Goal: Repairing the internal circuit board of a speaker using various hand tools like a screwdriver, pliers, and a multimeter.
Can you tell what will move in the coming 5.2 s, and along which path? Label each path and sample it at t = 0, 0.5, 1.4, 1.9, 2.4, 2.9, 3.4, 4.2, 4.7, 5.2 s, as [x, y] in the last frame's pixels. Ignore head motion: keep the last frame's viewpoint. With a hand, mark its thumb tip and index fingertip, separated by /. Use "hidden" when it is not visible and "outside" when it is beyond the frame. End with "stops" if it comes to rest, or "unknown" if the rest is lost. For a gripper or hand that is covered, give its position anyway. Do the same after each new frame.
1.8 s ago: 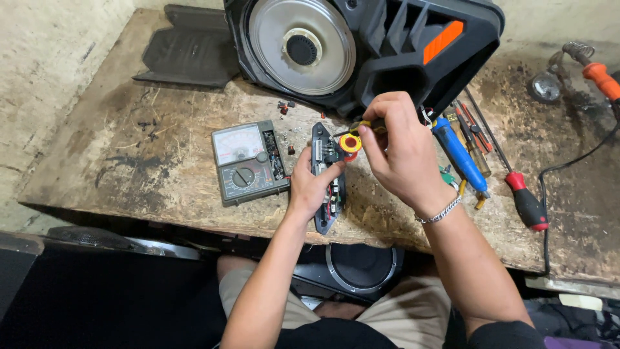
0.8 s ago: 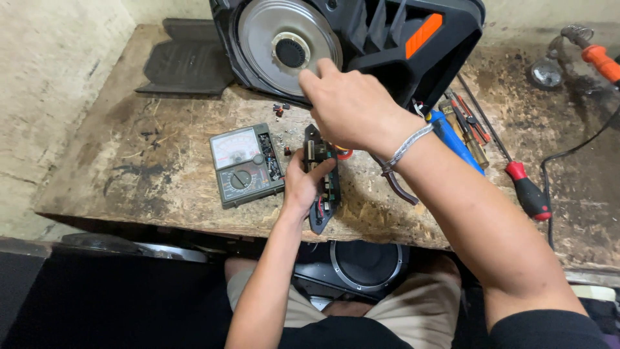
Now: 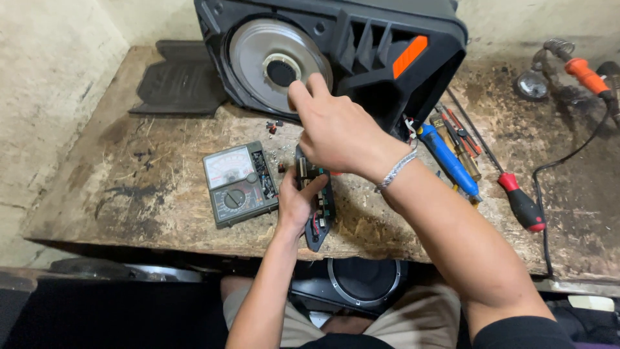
black control panel with circuit board: [316, 199] [316, 198] [315, 197] [316, 199] [314, 197] [315, 196] [316, 197] [309, 185] [309, 187] [301, 185]
yellow and black screwdriver: hidden hidden hidden hidden [325, 141] [329, 138] [338, 130] [357, 148] [372, 172] [365, 165]
left hand: [330, 177]/[318, 170] [329, 177]/[315, 163] [327, 179]/[315, 165] [329, 181]/[316, 173] [327, 178]/[313, 171] [327, 181]/[314, 170] [329, 181]/[316, 172] [332, 179]/[297, 156] [332, 186]/[310, 159] [323, 185]/[304, 164]
right hand: [311, 128]/[302, 111] [311, 121]/[313, 99] [324, 125]/[312, 106] [321, 135]/[318, 105] [319, 114]/[337, 103] [321, 115]/[346, 102] [342, 129]/[335, 114] [378, 152]/[362, 142] [382, 177]/[377, 169] [376, 175]/[354, 165]

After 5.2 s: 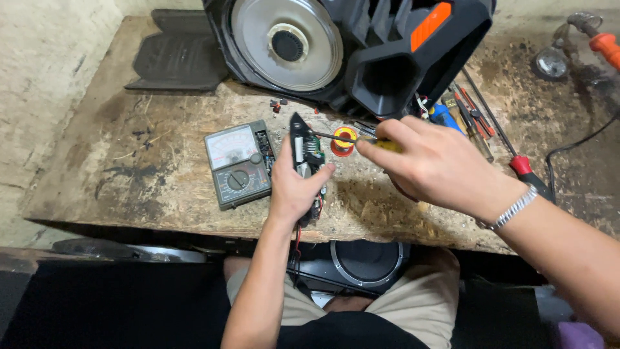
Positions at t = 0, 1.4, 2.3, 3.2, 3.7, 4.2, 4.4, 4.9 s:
black control panel with circuit board: [308, 166] [312, 164] [256, 221] [259, 190] [346, 193] [341, 170] [337, 173] [330, 185]
yellow and black screwdriver: [378, 144] [365, 148] [284, 131] [350, 186] [380, 118] [380, 118] [375, 121] [363, 131]
left hand: [332, 165]/[312, 144] [336, 165]/[320, 135] [235, 209]/[249, 196] [277, 188]/[250, 169] [292, 215]/[313, 173] [358, 161]/[347, 136] [335, 151]/[341, 144] [337, 160]/[334, 148]
right hand: [389, 156]/[366, 144] [363, 152]/[356, 153] [283, 139]/[286, 136] [336, 173]/[338, 171] [352, 117]/[356, 112] [355, 115]/[357, 113] [349, 124]/[350, 120] [340, 141]/[341, 140]

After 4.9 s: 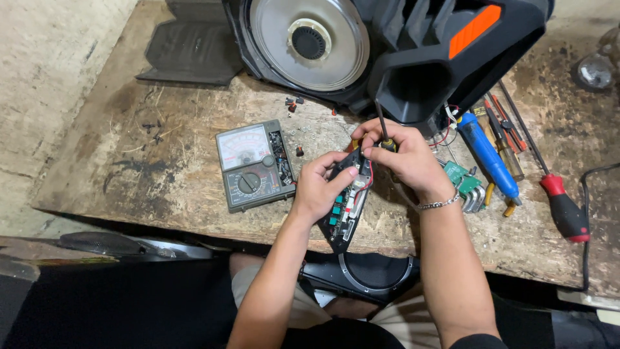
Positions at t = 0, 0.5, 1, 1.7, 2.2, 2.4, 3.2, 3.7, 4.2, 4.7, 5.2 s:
yellow and black screwdriver: [388, 143] [379, 150] [375, 151] [370, 158] [395, 140] [406, 140] [421, 164] [395, 170] [392, 162] [385, 169] [376, 185]
left hand: [357, 171]/[354, 158] [358, 177]/[355, 167] [356, 174]/[353, 166] [354, 170]/[349, 165] [351, 167]/[348, 161] [351, 166]/[349, 160] [341, 159]/[345, 157] [342, 161]/[347, 157] [334, 154]/[338, 142] [334, 154]/[338, 146] [318, 148]/[319, 143]
right hand: [362, 152]/[364, 151] [360, 164]/[360, 162] [358, 163]/[357, 157] [355, 159]/[358, 158] [374, 130]/[376, 132] [413, 112]/[391, 123] [421, 179]/[433, 157] [393, 175]/[391, 162] [396, 167]/[395, 153] [388, 173]/[387, 162] [380, 192]/[380, 179]

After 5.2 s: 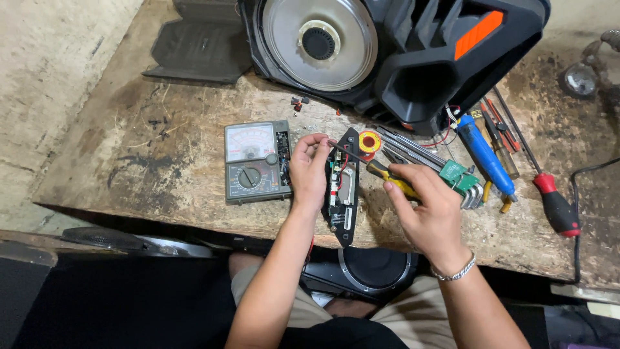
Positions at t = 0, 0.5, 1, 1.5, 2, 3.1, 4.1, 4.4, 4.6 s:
yellow and black screwdriver: [385, 174] [381, 174] [380, 175] [381, 177] [387, 173] [416, 152] [408, 153] [407, 153] [402, 153]
left hand: [325, 143]/[325, 138] [326, 138]/[330, 137] [328, 140]/[331, 139] [325, 141]/[331, 137] [323, 144]/[323, 135] [355, 161]/[348, 139] [359, 166]/[346, 145] stops
right hand: [388, 181]/[388, 169] [383, 181]/[383, 170] [384, 184]/[380, 174] [384, 184]/[382, 173] [392, 181]/[392, 169] [430, 157]/[435, 150] [423, 155]/[425, 148] [421, 155]/[423, 150] [411, 158]/[419, 155]

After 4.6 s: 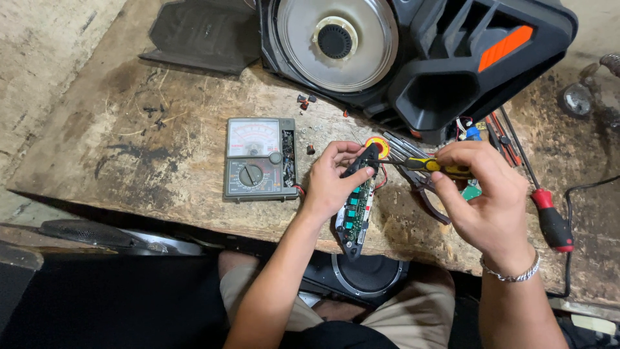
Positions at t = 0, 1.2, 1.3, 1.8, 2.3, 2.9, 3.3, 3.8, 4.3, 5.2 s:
black control panel with circuit board: [355, 203] [354, 205] [354, 205] [355, 203] [355, 204] [355, 204] [354, 204] [355, 204] [354, 203] [352, 160]
yellow and black screwdriver: [426, 165] [414, 149] [418, 147] [391, 155] [387, 149] [384, 157] [383, 154] [386, 155] [387, 157] [423, 177]
left hand: [371, 172]/[359, 151] [369, 171]/[356, 154] [367, 172]/[356, 154] [369, 173]/[356, 154] [369, 171]/[356, 154] [370, 172]/[357, 155] [368, 172]/[356, 154] [369, 174]/[356, 156] [368, 172]/[356, 155] [369, 152]/[342, 113]
right hand: [436, 170]/[445, 168] [399, 149]/[421, 145] [396, 153]/[411, 123] [385, 141]/[423, 139] [385, 153]/[389, 141] [381, 149]/[406, 144] [372, 147]/[408, 136] [378, 148]/[414, 144] [391, 167]/[387, 142] [434, 209]/[438, 172]

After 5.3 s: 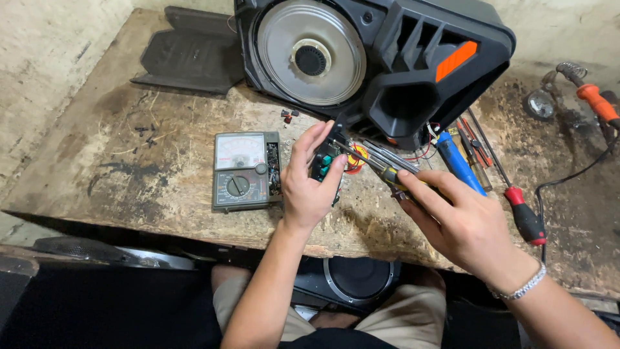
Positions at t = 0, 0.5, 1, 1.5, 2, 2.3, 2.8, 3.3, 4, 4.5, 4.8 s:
black control panel with circuit board: [326, 165] [336, 168] [310, 169] [336, 151] [322, 158] [327, 166] [328, 165] [334, 178] stops
yellow and black screwdriver: [391, 175] [417, 190] [424, 175] [410, 174] stops
left hand: [344, 157]/[321, 127] [357, 164]/[341, 148] [300, 153]/[260, 128] [310, 130]/[315, 114] [310, 136]/[319, 123] [320, 145]/[324, 129] [320, 141]/[331, 132] [337, 152]/[352, 143] [338, 156]/[345, 146] [337, 158]/[343, 151] [318, 156]/[346, 162]
right hand: [405, 202]/[404, 173] [444, 186]/[419, 186] [425, 193]/[424, 169] [333, 179]/[344, 142] [333, 142]/[335, 136] [339, 142]/[347, 147] [348, 137]/[348, 126] [347, 149]/[352, 128] [346, 150]/[352, 129] [345, 147]/[348, 129] [341, 149]/[348, 129]

